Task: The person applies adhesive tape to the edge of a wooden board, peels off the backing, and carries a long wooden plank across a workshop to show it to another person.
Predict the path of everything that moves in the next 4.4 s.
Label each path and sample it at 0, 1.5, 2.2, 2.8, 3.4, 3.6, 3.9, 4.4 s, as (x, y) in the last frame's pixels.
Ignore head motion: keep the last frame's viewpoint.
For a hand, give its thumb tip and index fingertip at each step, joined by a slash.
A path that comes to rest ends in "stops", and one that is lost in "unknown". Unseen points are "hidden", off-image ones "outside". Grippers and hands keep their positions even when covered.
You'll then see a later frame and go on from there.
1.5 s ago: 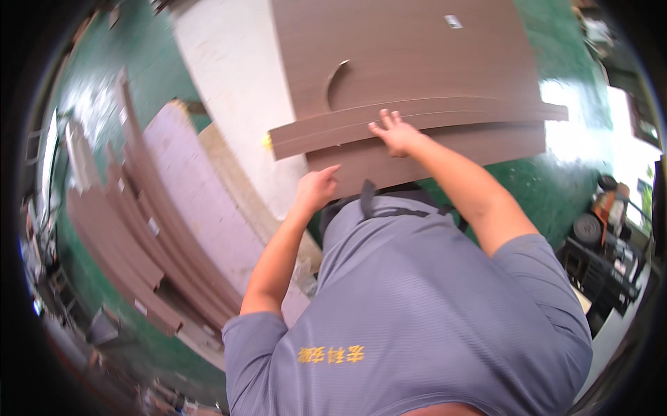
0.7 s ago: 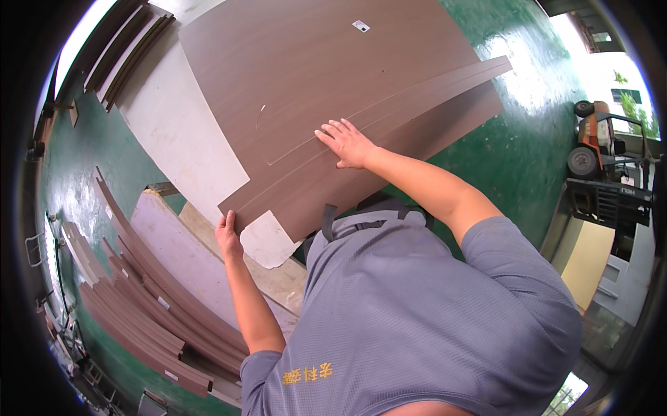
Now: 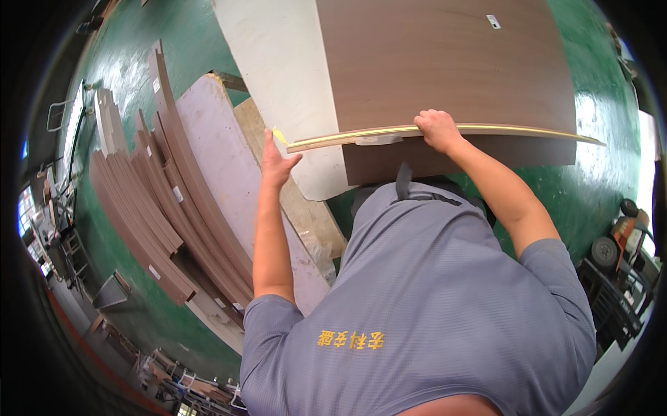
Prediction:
long brown wooden plank: (438, 128) (425, 126) (431, 125) (448, 128) (458, 133) (457, 130) (459, 135) (464, 134)
thin edge banding strip: (474, 127) (434, 124) (439, 123) (454, 128) (468, 134) (462, 131) (465, 133) (533, 146)
yellow adhesive tape: (279, 136) (286, 133) (287, 133) (297, 129) (304, 117) (306, 117) (306, 119) (317, 114)
left hand: (300, 152)/(277, 129) (360, 136)/(357, 134) (367, 137)/(355, 132) (376, 135)/(365, 130) (424, 138)/(424, 125) (429, 132)/(427, 117) (425, 134)/(421, 132) (426, 136)/(414, 131)
right hand: (425, 128)/(422, 126) (379, 144)/(388, 147) (408, 149)/(417, 155) (488, 164)/(494, 172) (429, 143)/(434, 144) (434, 135)/(438, 144) (443, 145)/(441, 146) (571, 175)/(575, 182)

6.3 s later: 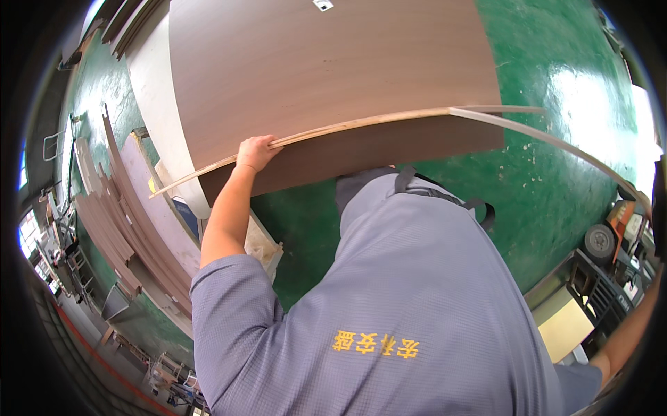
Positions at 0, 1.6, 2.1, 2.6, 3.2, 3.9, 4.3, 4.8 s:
long brown wooden plank: (313, 133) (327, 126) (319, 123) (330, 132) (335, 138) (336, 131) stops
thin edge banding strip: (568, 148) hidden (602, 69) outside hidden hidden hidden hidden
yellow adhesive tape: (152, 185) (172, 165) (165, 185) (342, 135) (350, 143) (321, 143) stops
left hand: (280, 147)/(274, 142) (428, 112)/(420, 105) (397, 118)/(394, 103) (364, 135)/(367, 124) (374, 153)/(369, 129) (265, 218)/(257, 222) (186, 199)/(184, 206) (183, 197)/(183, 197)

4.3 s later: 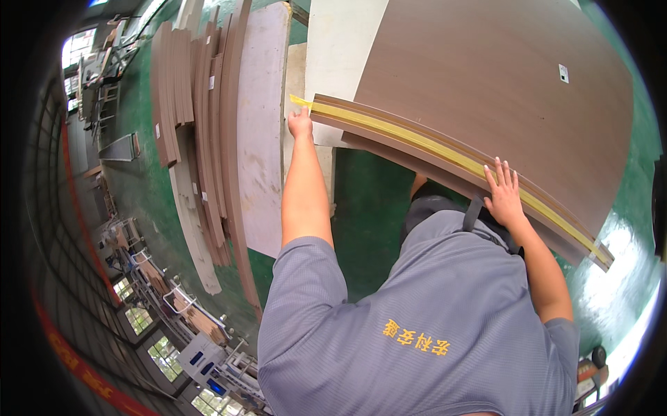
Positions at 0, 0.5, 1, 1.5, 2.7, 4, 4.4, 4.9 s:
yellow adhesive tape: (455, 156) (459, 159) (460, 157) (465, 131) (556, 219) (559, 230) (547, 219) (549, 215)
left hand: (304, 105)/(293, 110) (311, 102)/(309, 101) (337, 92)/(337, 86) (514, 82)/(537, 74) (481, 183)/(493, 148) (570, 246)/(585, 224) (578, 248)/(586, 222) (577, 245)/(583, 217)
right hand: (489, 200)/(488, 166) (486, 200)/(481, 164) (486, 198)/(480, 164) (475, 189)/(488, 155) (609, 270)/(599, 247) (581, 252)/(589, 244) (580, 245)/(582, 244) (589, 250)/(589, 245)

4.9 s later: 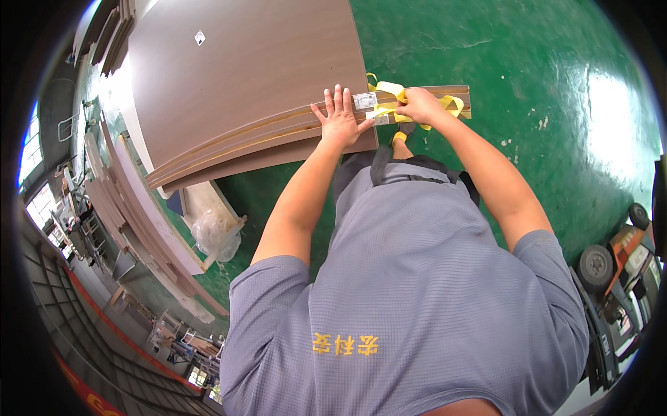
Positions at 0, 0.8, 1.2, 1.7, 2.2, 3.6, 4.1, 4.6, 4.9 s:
long brown wooden plank: (283, 134) (283, 134) (283, 134) (283, 134) (283, 134) (293, 156) (293, 170) (278, 167) (274, 173)
yellow adhesive tape: (409, 104) (416, 102) (477, 108) (590, 106) (450, 120) (530, 112) (509, 105) (494, 98) (492, 129)
left hand: (371, 120)/(343, 90) (375, 117)/(344, 89) (373, 117)/(343, 90) (372, 119)/(346, 86) (377, 130)/(360, 91) (335, 148)/(348, 116) (338, 158)/(355, 127) (334, 169)/(354, 137) (333, 174)/(355, 143)
right hand: (395, 111)/(400, 105) (411, 93)/(413, 89) (495, 112)/(499, 113) (603, 136)/(606, 132) (455, 109)/(454, 111) (523, 147)/(532, 123) (511, 158)/(523, 151) (514, 147)/(515, 131) (514, 177)/(501, 136)

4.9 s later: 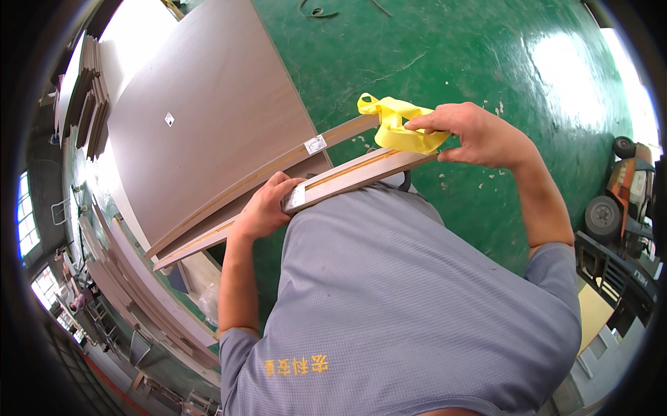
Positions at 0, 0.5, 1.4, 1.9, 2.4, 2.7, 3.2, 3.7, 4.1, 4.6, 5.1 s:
long brown wooden plank: (236, 190) (236, 190) (236, 190) (236, 190) (236, 190) (236, 190) (236, 190) (236, 190) (236, 190) (236, 190) (257, 198)
long brown wooden plank: (245, 222) (245, 219) (252, 220) (253, 220) (253, 218) (254, 218) (253, 216) (219, 185) (223, 145) (211, 145) (211, 145)
yellow adhesive tape: (402, 125) (401, 101) (391, 122) (392, 121) (401, 121) (450, 92) (441, 128) (486, 124) (440, 177) (443, 209) (446, 145)
left hand: (295, 213)/(305, 181) (295, 211)/(299, 181) (293, 205)/(296, 186) (294, 206)/(297, 186) (296, 205)/(298, 183) (297, 205)/(298, 184) (296, 206)/(297, 182) (258, 176)/(257, 145) (296, 106)/(300, 86) (344, 141)/(343, 113) (344, 177)/(345, 146)
right hand: (443, 157)/(411, 126) (436, 119)/(415, 99) (421, 152)/(408, 118) (427, 153)/(406, 117) (439, 146)/(409, 117) (455, 128)/(451, 103) (449, 144)/(438, 116) (490, 129)/(490, 123) (452, 191)/(447, 182) (454, 183)/(453, 183) (447, 152)/(446, 131)

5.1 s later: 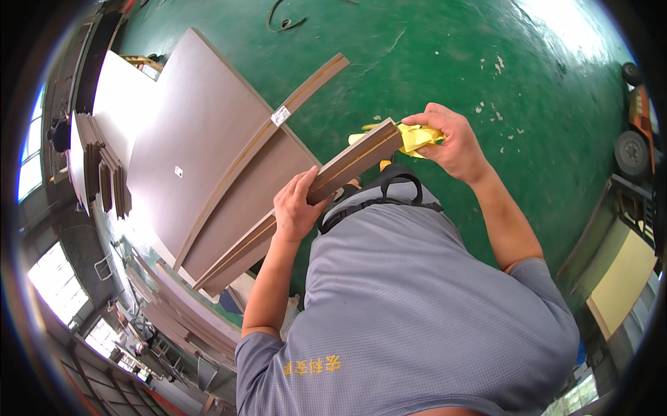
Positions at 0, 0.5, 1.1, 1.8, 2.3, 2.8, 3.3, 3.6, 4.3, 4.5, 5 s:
long brown wooden plank: (266, 227) (266, 232) (242, 233) (258, 209) (258, 209) (258, 209) (249, 214) (250, 218) (248, 218) stops
long brown wooden plank: (226, 180) (226, 180) (226, 180) (226, 180) (226, 180) (226, 180) (226, 180) (226, 180) (226, 180) (226, 180) (204, 218)
yellow adhesive tape: (415, 138) (409, 138) (406, 133) (408, 172) (312, 176) (267, 203) (265, 211) (264, 216) (298, 225) (342, 241) (398, 247)
left hand: (330, 194)/(318, 167) (327, 204)/(316, 177) (293, 220)/(280, 190) (342, 141)/(334, 127) (310, 164)/(325, 164) (269, 207)/(257, 200) (271, 215)/(250, 203) (266, 216)/(250, 217) (276, 226)/(289, 217) (323, 246)/(335, 236) (389, 250)/(386, 249)
right hand: (418, 145)/(410, 123) (410, 135)/(406, 130) (406, 122)/(405, 123) (435, 158)/(426, 135) (337, 188)/(327, 169) (341, 186)/(335, 178) (365, 151)/(343, 131) (368, 144)/(347, 128) (354, 122)/(353, 117) (324, 106)/(299, 94) (333, 135)/(326, 127)

